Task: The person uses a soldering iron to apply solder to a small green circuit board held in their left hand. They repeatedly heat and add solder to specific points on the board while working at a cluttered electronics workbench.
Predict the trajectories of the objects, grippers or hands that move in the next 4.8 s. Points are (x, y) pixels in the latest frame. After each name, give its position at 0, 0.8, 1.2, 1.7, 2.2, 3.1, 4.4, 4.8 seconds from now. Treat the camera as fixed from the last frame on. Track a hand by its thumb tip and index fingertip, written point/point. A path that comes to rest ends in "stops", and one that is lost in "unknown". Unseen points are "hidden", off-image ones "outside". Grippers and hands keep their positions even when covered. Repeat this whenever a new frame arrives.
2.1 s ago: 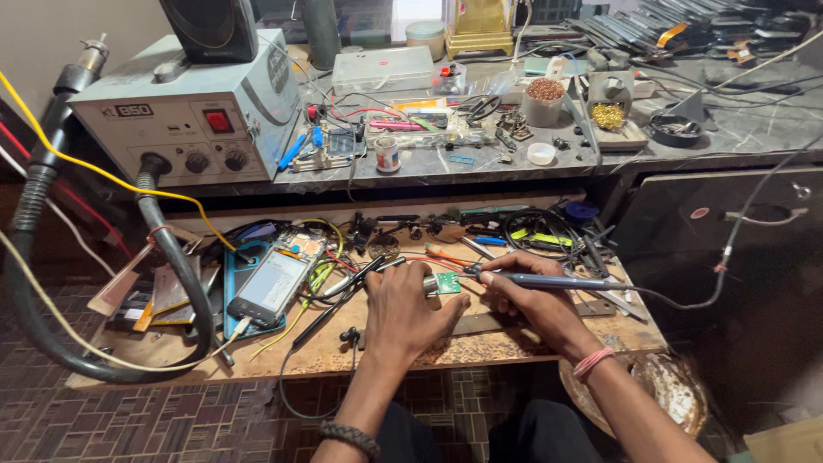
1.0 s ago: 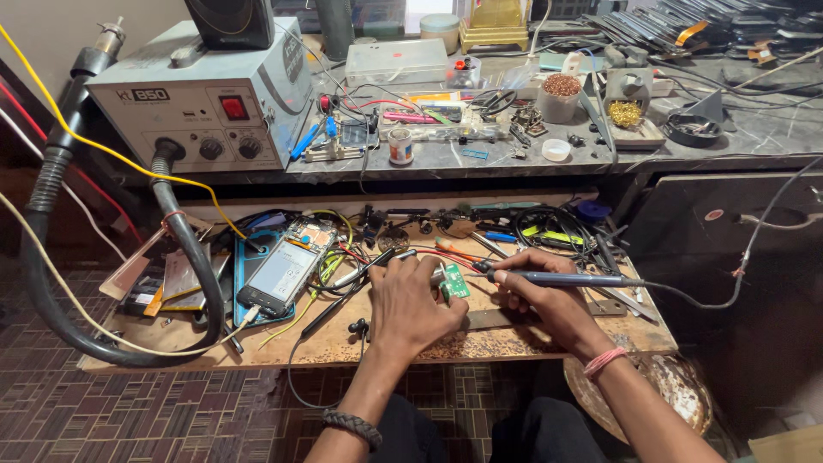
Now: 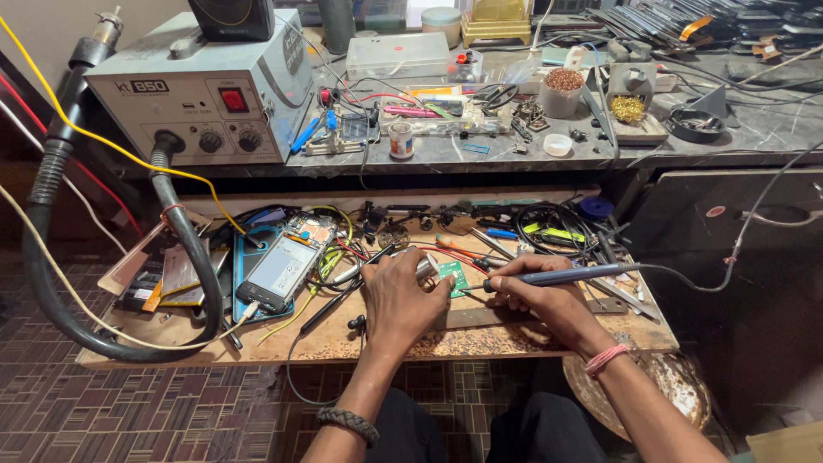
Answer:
blue soldering iron: (547, 277) (547, 278) (548, 278) (546, 278) (546, 278) (551, 277) (558, 276) (570, 270)
right hand: (496, 282)/(492, 282) (497, 283)/(493, 283) (495, 283)/(491, 283) (495, 284)/(490, 284) (494, 284)/(490, 285) (500, 280)/(498, 282) (509, 287)/(502, 286) (519, 263)/(503, 252)

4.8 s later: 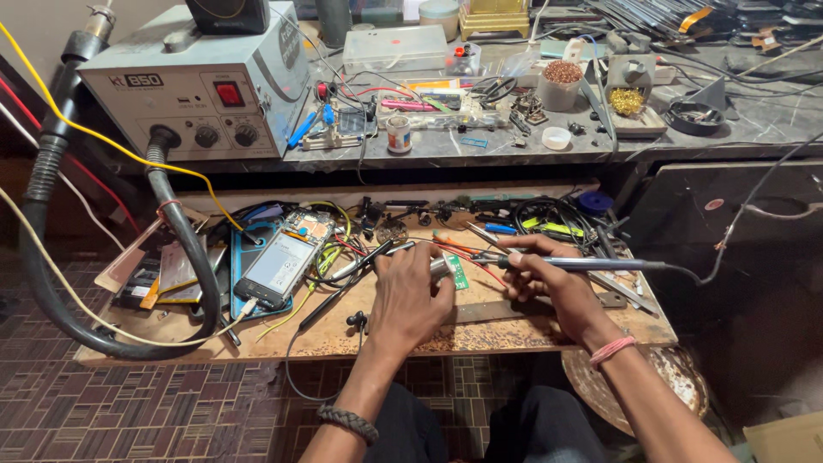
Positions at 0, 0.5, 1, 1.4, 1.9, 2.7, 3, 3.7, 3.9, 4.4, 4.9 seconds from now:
blue soldering iron: (568, 264) (555, 273) (548, 275) (550, 275) (555, 273) (559, 268) (554, 268) stops
white solder wire spool: (438, 268) (455, 266) (458, 279) (457, 282) (454, 273) (436, 258) (425, 250) (437, 264) (436, 266) (432, 271) (431, 275)
left hand: (447, 278)/(436, 263) (468, 279)/(456, 256) (470, 291)/(455, 265) (457, 294)/(454, 270) (458, 288)/(450, 273) (439, 265)/(435, 260) (424, 260)/(426, 255) (436, 273)/(434, 263) (438, 276)/(433, 268) (446, 279)/(437, 279) (449, 285)/(435, 284)
right hand: (518, 257)/(501, 247) (499, 263)/(485, 256) (487, 288)/(483, 273) (488, 286)/(486, 271) (492, 281)/(488, 263) (515, 255)/(492, 249) (504, 264)/(492, 253) (501, 269)/(497, 260) (500, 271)/(497, 263) (502, 274)/(501, 272) (497, 275)/(495, 272)

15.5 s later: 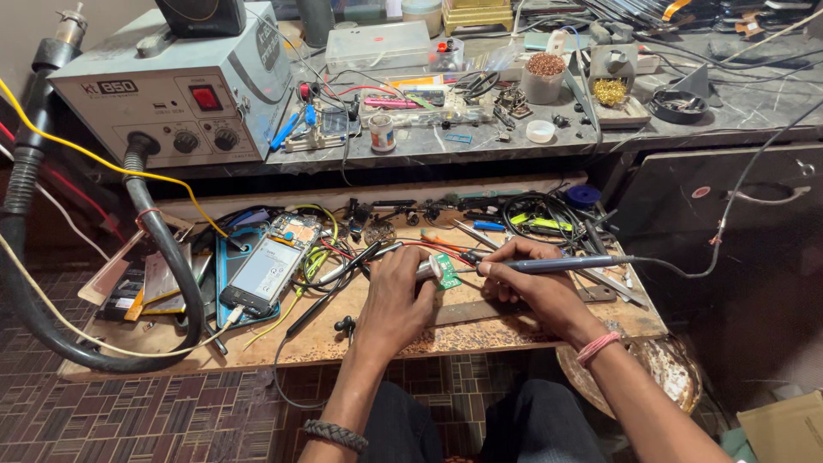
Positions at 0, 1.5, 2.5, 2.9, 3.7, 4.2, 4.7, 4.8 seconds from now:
white solder wire spool: (428, 269) (425, 266) (435, 255) (435, 252) (446, 263) (439, 263) stops
left hand: (430, 281)/(425, 271) (430, 277)/(425, 270) (434, 270)/(433, 252) (445, 265)/(439, 244) (450, 278)/(444, 264) (435, 276)/(433, 267) (450, 275)/(441, 271) (452, 272)/(446, 266)
right hand: (485, 266)/(487, 269) (487, 267)/(486, 267) (487, 254)/(476, 250) (480, 271)/(473, 252) (478, 282)/(472, 256) (481, 278)/(477, 250) (471, 291)/(462, 264) (470, 289)/(463, 265)

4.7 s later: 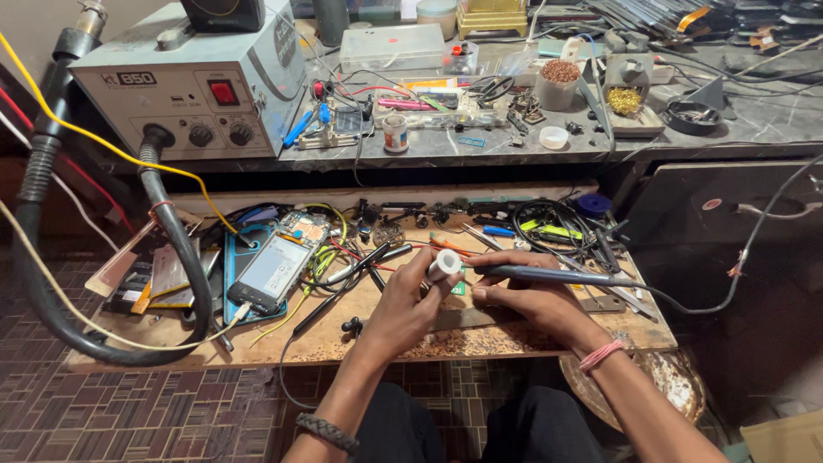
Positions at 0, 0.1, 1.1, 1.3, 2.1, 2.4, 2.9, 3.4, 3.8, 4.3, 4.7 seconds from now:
white solder wire spool: (445, 265) (442, 266) (426, 267) stops
left hand: (458, 277)/(449, 273) (460, 274)/(454, 268) (446, 272)/(431, 268) (447, 273)/(433, 267) (441, 271)/(432, 262) (443, 277)/(431, 266) stops
right hand: (478, 295)/(470, 267) (477, 292)/(470, 268) (501, 274)/(499, 260) (499, 278)/(494, 262) (496, 284)/(487, 274) (495, 285)/(486, 275) (494, 287)/(484, 275) (492, 286)/(483, 276) (492, 286)/(483, 276) (491, 286)/(481, 276) (492, 283)/(488, 272)

